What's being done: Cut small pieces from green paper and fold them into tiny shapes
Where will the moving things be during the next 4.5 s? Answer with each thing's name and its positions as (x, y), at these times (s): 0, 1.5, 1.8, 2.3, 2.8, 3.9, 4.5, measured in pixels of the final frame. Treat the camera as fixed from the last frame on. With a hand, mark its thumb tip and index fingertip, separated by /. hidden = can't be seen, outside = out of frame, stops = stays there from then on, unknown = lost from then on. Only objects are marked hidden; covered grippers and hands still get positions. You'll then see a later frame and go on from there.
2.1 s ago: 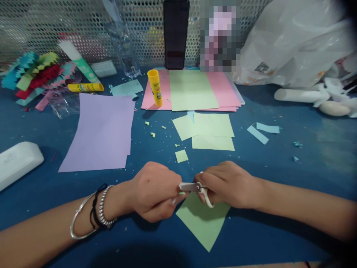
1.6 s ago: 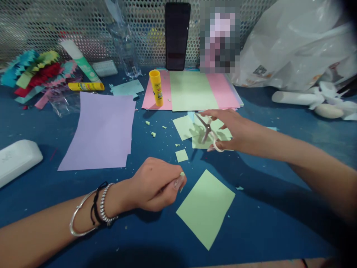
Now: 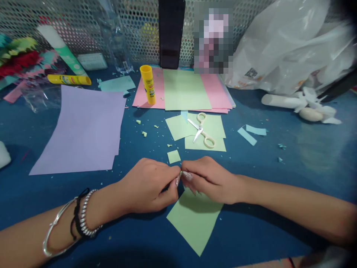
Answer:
tiny folded green paper shape: (181, 173) (182, 176) (182, 178) (182, 181) (182, 184) (172, 171) (169, 163)
left hand: (175, 181)/(167, 190) (176, 184)/(169, 191) (176, 184)/(169, 191) (178, 185)/(169, 192) (176, 188)/(168, 196) (167, 176)/(160, 186) (164, 168)/(154, 177)
right hand: (185, 177)/(189, 188) (188, 180)/(191, 190) (186, 181)/(190, 192) (186, 182)/(192, 191) (187, 187)/(194, 194) (177, 174)/(182, 184) (176, 171)/(181, 176)

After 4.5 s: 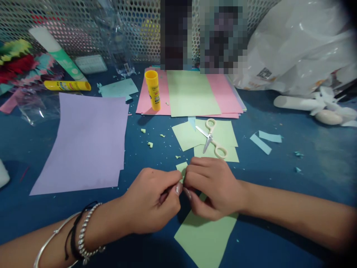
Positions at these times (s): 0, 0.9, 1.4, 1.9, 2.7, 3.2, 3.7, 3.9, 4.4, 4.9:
tiny folded green paper shape: (182, 182) (184, 186) (185, 186) (185, 186) (186, 180) (183, 172) (184, 178) (186, 183) (187, 185) (188, 187)
left hand: (176, 187)/(167, 199) (178, 190)/(172, 205) (180, 191)/(171, 203) (179, 189)/(171, 203) (179, 187)/(172, 202) (176, 175)/(168, 189) (179, 188)/(172, 197) (180, 192)/(171, 200) (181, 193)/(171, 200) (181, 195)/(172, 202)
right hand: (191, 191)/(195, 196) (191, 195)/(195, 198) (191, 195)/(195, 199) (192, 194)/(195, 197) (196, 184)/(195, 189) (195, 178)/(188, 182) (193, 183)/(191, 186) (194, 185)/(196, 192) (195, 186)/(199, 194) (195, 188)/(200, 194)

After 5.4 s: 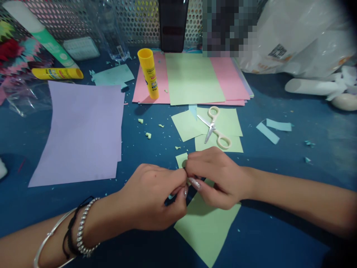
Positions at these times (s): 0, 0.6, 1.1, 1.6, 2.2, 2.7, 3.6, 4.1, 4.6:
tiny folded green paper shape: (189, 182) (188, 182) (186, 178) (184, 172) (181, 168) (181, 169) (183, 167) (177, 172) (173, 170)
left hand: (180, 188)/(171, 196) (180, 190)/(170, 197) (181, 187)/(171, 195) (176, 176)/(169, 188) (183, 174)/(173, 189) (177, 163)/(172, 190) (185, 176)/(182, 190) (179, 173)/(187, 187) (176, 168)/(179, 192)
right hand: (196, 182)/(200, 188) (196, 183)/(200, 188) (195, 180)/(194, 185) (196, 174)/(193, 181) (195, 172)/(192, 178) (194, 177)/(193, 163) (189, 171)/(188, 163) (195, 169)/(193, 156) (194, 177)/(189, 165)

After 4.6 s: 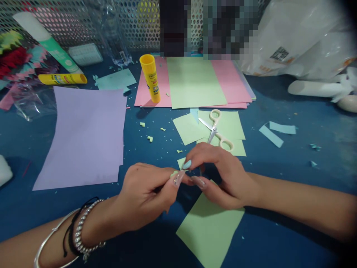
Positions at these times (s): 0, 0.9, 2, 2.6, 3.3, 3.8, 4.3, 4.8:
tiny folded green paper shape: (175, 175) hidden (178, 167) (179, 162) (183, 163) (183, 162) (184, 164) (185, 166)
left hand: (178, 173)/(181, 198) (185, 176)/(178, 198) (177, 168)/(190, 174) (180, 166)/(186, 171) (182, 168)/(194, 174) (181, 166)/(195, 178) (181, 166)/(189, 178) (180, 166)/(188, 178)
right hand: (196, 182)/(191, 170) (188, 190)/(170, 165) (201, 169)/(189, 169) (194, 168)/(187, 160) (194, 164)/(187, 159) (194, 167)/(188, 160) stops

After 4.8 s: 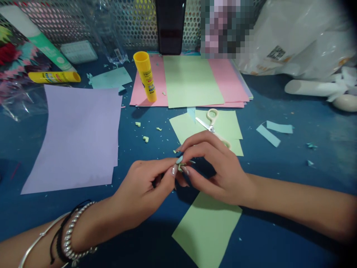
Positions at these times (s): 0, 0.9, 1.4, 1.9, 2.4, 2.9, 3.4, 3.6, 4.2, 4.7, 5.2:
tiny folded green paper shape: (180, 167) (180, 167) (182, 168) (178, 167) (182, 168) (183, 171) (184, 174) (183, 177) hidden hidden (131, 151)
left hand: (175, 168)/(184, 180) (177, 169)/(189, 179) (174, 173)/(185, 185) (169, 163)/(185, 172) (174, 172)/(182, 186) (176, 176)/(181, 189) (175, 178)/(178, 191) (177, 180)/(182, 195) (189, 181)/(189, 201) (124, 117)/(142, 118) (131, 119)/(138, 112)
right hand: (188, 168)/(183, 162) (190, 167)/(187, 167) (190, 169)/(186, 168) (189, 170)/(178, 168) (190, 171)/(186, 162) (189, 172)/(184, 161) (187, 172)/(181, 158) (187, 176)/(179, 161) (187, 177)/(179, 161) (199, 163)/(196, 146) (197, 164)/(199, 145)

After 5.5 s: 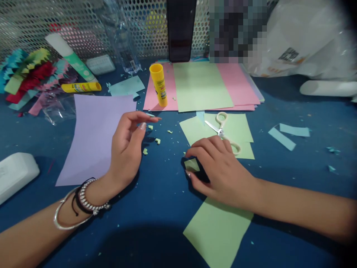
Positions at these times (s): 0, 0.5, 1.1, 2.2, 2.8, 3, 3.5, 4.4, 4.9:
small green paper square: (192, 165) (193, 165) (188, 162) (189, 171) stops
left hand: (146, 125)/(152, 119) (181, 173)/(187, 166) (187, 189)/(198, 192) (191, 182)/(197, 186) (187, 172)/(197, 192) (193, 183)/(194, 194) (191, 183)/(195, 195) (191, 178)/(195, 197) (191, 178)/(194, 201)
right hand: (193, 170)/(189, 159) (187, 173)/(194, 158) (192, 164)/(194, 146) (195, 177)/(194, 173) (196, 174)/(189, 167) (197, 171)/(192, 167) (196, 173)/(201, 172) (197, 174)/(202, 180) (198, 171)/(200, 183)

